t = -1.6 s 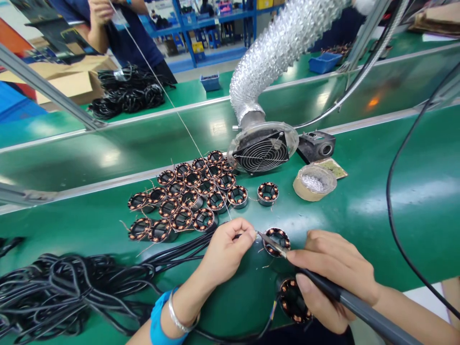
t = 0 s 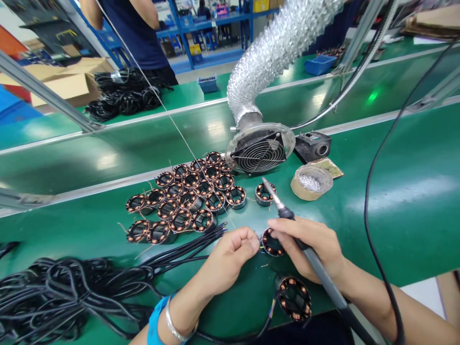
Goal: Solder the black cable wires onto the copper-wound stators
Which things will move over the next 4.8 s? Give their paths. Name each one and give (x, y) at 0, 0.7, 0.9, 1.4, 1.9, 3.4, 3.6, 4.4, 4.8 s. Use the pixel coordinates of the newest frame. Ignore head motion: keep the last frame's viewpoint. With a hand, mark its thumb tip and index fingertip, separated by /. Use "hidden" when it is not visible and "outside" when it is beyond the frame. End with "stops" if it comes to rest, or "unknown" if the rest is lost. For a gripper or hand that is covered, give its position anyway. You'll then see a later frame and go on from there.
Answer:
soldering iron: (310, 254) (295, 269) (296, 254) (296, 258) (354, 266) (366, 286) (366, 286) (361, 272) (301, 268)
right hand: (282, 234)/(270, 226) (275, 247)/(261, 250) (271, 248)/(263, 237) (273, 236)/(266, 236) (311, 251)/(301, 228) (323, 271)/(310, 258) (323, 271)/(310, 259) (320, 253)/(319, 232) (275, 248)/(262, 250)

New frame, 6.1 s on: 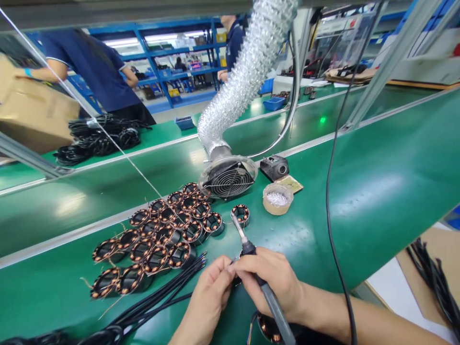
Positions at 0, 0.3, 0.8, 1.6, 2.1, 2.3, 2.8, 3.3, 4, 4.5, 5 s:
soldering iron: (264, 286) (267, 284) (273, 274) (311, 286) (308, 298) (306, 311) (311, 321) (317, 301) (319, 327) (310, 325) (325, 260)
right hand: (247, 270)/(237, 272) (247, 281)/(234, 272) (252, 264)/(243, 259) (280, 281)/(268, 276) (279, 291)/(263, 286) (277, 296)/(259, 291) (281, 304)/(261, 293) (287, 288)/(268, 275) (293, 313)/(271, 300) (284, 307)/(263, 297) (296, 238)/(292, 226)

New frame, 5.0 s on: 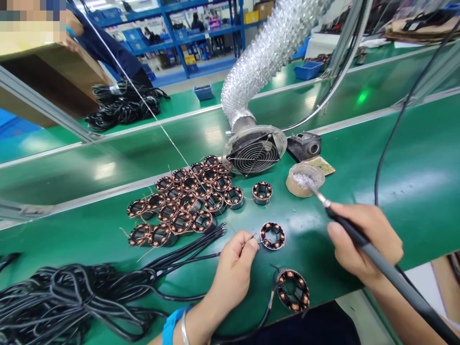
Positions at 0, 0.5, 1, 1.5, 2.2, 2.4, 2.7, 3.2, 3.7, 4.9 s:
soldering iron: (368, 247) (321, 239) (284, 227) (288, 232) (274, 231) (273, 230) (277, 230) (287, 239) (281, 240) (338, 213)
copper-wound stator: (272, 236) (272, 236) (269, 238) (270, 238) (265, 236) (262, 233) (266, 234) (267, 232) (265, 238) (272, 234)
black power cable: (207, 257) (207, 257) (202, 257) (201, 256) (202, 254) (202, 253) (202, 253) (199, 255) (197, 258) (202, 257)
left hand: (257, 237)/(252, 253) (256, 237)/(252, 253) (254, 235)/(252, 245) (253, 234)/(256, 237) (256, 230)/(253, 241) (255, 230)/(253, 239) (254, 229)/(251, 238) (251, 227)/(250, 241) (252, 229)/(253, 242) (252, 227)/(255, 242)
right hand: (330, 220)/(329, 208) (291, 224)/(284, 218) (266, 225)/(253, 218) (266, 228)/(255, 224) (259, 219)/(248, 215) (262, 220)/(250, 217) (262, 222)/(253, 220) (265, 233)/(256, 224) (260, 229)/(251, 228) (306, 217)/(294, 215)

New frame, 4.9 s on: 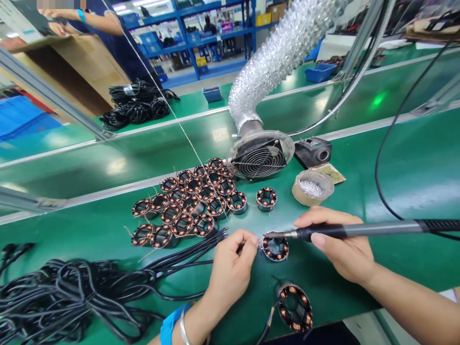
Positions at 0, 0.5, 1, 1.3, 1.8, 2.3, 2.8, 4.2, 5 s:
soldering iron: (349, 231) (345, 234) (346, 242) (344, 256) (347, 268) (348, 267) (347, 265) (339, 266) (346, 265)
right hand: (312, 232)/(299, 227) (306, 235)/(296, 232) (308, 239)/(295, 237) (309, 253)/(293, 247) (313, 257)/(292, 252) (312, 259)/(293, 251) (313, 259)/(293, 252) (308, 260)/(286, 253) (313, 262)/(291, 251)

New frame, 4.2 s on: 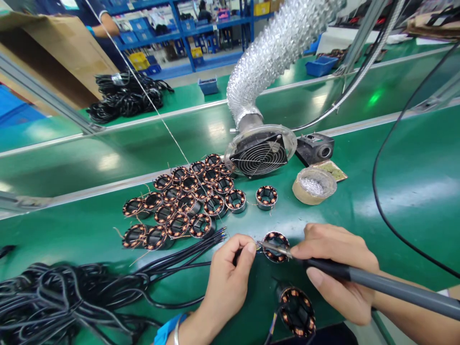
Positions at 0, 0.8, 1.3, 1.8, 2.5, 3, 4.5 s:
soldering iron: (351, 274) (359, 273) (365, 270) (365, 260) (365, 250) (294, 244) (296, 255)
black power cable: (200, 265) (201, 264) (200, 264) (200, 265) (197, 267) (191, 267) (194, 266)
left hand: (253, 242)/(254, 257) (253, 242)/(253, 257) (254, 242)/(254, 257) (253, 242)/(254, 257) (252, 241)/(253, 255) (255, 244)/(250, 250) (263, 249)/(257, 258)
right hand: (315, 266)/(291, 259) (320, 267)/(297, 257) (326, 261)/(304, 251) unknown

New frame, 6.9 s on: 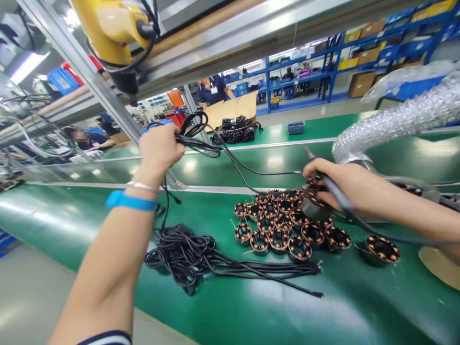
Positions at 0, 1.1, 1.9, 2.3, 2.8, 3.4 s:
soldering iron: (338, 195) hidden hidden outside outside outside
copper-wound stator: (315, 187) (310, 160) stops
copper-wound stator: (313, 206) (301, 165) stops
black power cable: (188, 142) (243, 154) (243, 154) (243, 154) (243, 154) hidden
round tub of solder scraps: (442, 265) (442, 265) (420, 254) (418, 244) (419, 240) (419, 240)
left hand: (179, 141)/(173, 133) (259, 163)/(257, 140) (459, 265)/(439, 267) (458, 255)/(435, 254) outside outside
right hand: (320, 193)/(305, 177) outside outside outside outside outside

